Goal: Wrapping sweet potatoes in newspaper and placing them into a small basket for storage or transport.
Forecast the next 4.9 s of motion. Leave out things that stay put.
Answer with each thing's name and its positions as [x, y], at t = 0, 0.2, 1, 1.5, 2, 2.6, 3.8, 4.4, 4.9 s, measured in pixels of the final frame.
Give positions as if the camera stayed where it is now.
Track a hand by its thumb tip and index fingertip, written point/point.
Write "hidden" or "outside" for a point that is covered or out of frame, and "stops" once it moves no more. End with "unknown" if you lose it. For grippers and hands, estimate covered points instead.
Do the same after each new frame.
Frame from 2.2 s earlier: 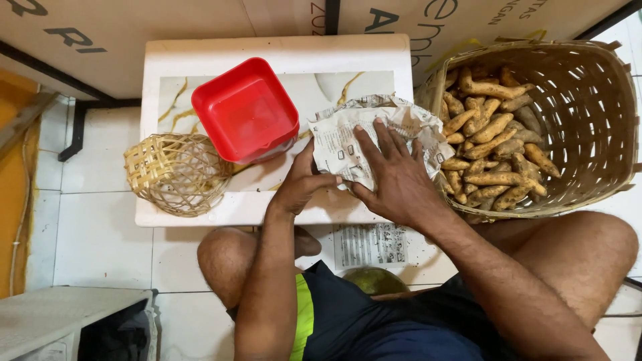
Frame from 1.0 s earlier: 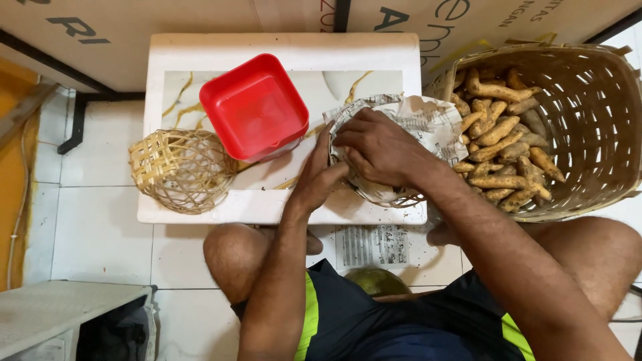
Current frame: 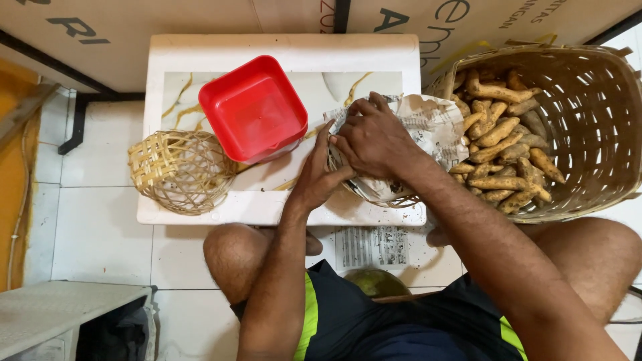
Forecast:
newspaper sheet: [397, 142] [394, 143] [378, 146] [381, 148] [383, 147] [376, 151] [381, 151] [390, 154] [395, 138]
small woven bamboo basket: [384, 156] [383, 156] [383, 153] [384, 155] [384, 154] [383, 156] [387, 159] [393, 168] [392, 167]
left hand: [351, 174]/[334, 122] [359, 169]/[339, 122] [366, 156]/[338, 124] [366, 157]/[338, 124] [367, 156]/[337, 123] [366, 156]/[326, 111] [340, 140]/[336, 119] [349, 148]/[349, 123] [345, 145]/[351, 122]
right hand: [337, 136]/[348, 140] [338, 135]/[341, 126] [414, 142]/[415, 133] [423, 156]/[418, 135] [442, 158]/[435, 153] [416, 154]/[403, 145] [424, 121]/[440, 100] [440, 109]/[431, 114] [476, 114]/[479, 79]

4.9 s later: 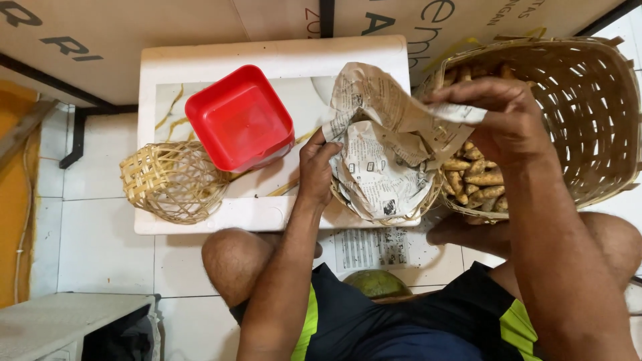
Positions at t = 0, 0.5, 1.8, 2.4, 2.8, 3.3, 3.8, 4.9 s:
newspaper sheet: [386, 140] [379, 143] [399, 151] [398, 149] [397, 153] [386, 153] [380, 154] [382, 156]
small woven bamboo basket: [385, 168] [384, 168] [378, 158] stops
left hand: [337, 148]/[343, 126] [338, 147]/[344, 130] [332, 152]/[341, 132] [335, 170]/[331, 130] [340, 170]/[367, 135] [372, 181]/[362, 136] [373, 181]/[363, 135] [384, 183]/[379, 147]
right hand: [464, 113]/[465, 79] [419, 131]/[420, 88] [334, 212]/[350, 188] [344, 204]/[348, 188] [442, 160]/[441, 135] [430, 179]/[423, 175] [423, 167]/[420, 146] [420, 184]/[417, 173]

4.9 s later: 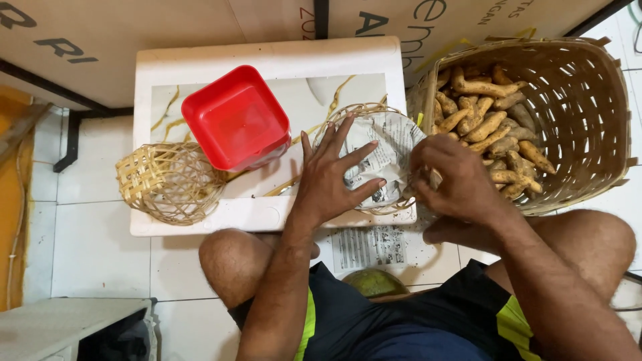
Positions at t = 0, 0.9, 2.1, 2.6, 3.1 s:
left hand: [382, 183]/[376, 147] [383, 183]/[378, 146] [392, 196]/[378, 148] [386, 196]/[362, 130] [350, 163]/[340, 123]
right hand: [418, 183]/[414, 173] [425, 143]/[423, 146] [388, 172]/[391, 142] [373, 192]/[373, 161] [413, 172]/[444, 144]

